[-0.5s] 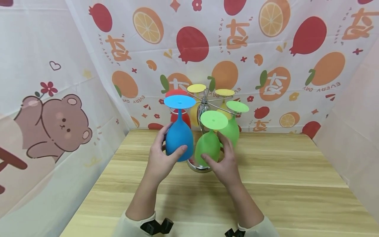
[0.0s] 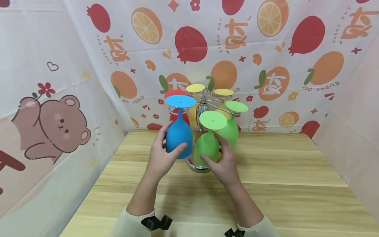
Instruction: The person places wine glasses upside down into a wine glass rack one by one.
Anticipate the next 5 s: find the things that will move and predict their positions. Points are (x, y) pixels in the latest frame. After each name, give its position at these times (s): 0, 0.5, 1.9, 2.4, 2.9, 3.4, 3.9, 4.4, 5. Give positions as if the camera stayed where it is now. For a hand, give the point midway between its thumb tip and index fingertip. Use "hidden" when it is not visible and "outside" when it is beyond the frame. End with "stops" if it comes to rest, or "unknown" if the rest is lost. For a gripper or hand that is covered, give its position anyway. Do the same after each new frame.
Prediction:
blue plastic wine glass: (179, 132) (182, 131) (187, 127) (186, 126) (184, 125) (180, 124) (179, 126) (179, 127) (181, 129)
left hand: (169, 132) (171, 131) (176, 128) (175, 127) (173, 125) (168, 124) (167, 126) (167, 127) (169, 129)

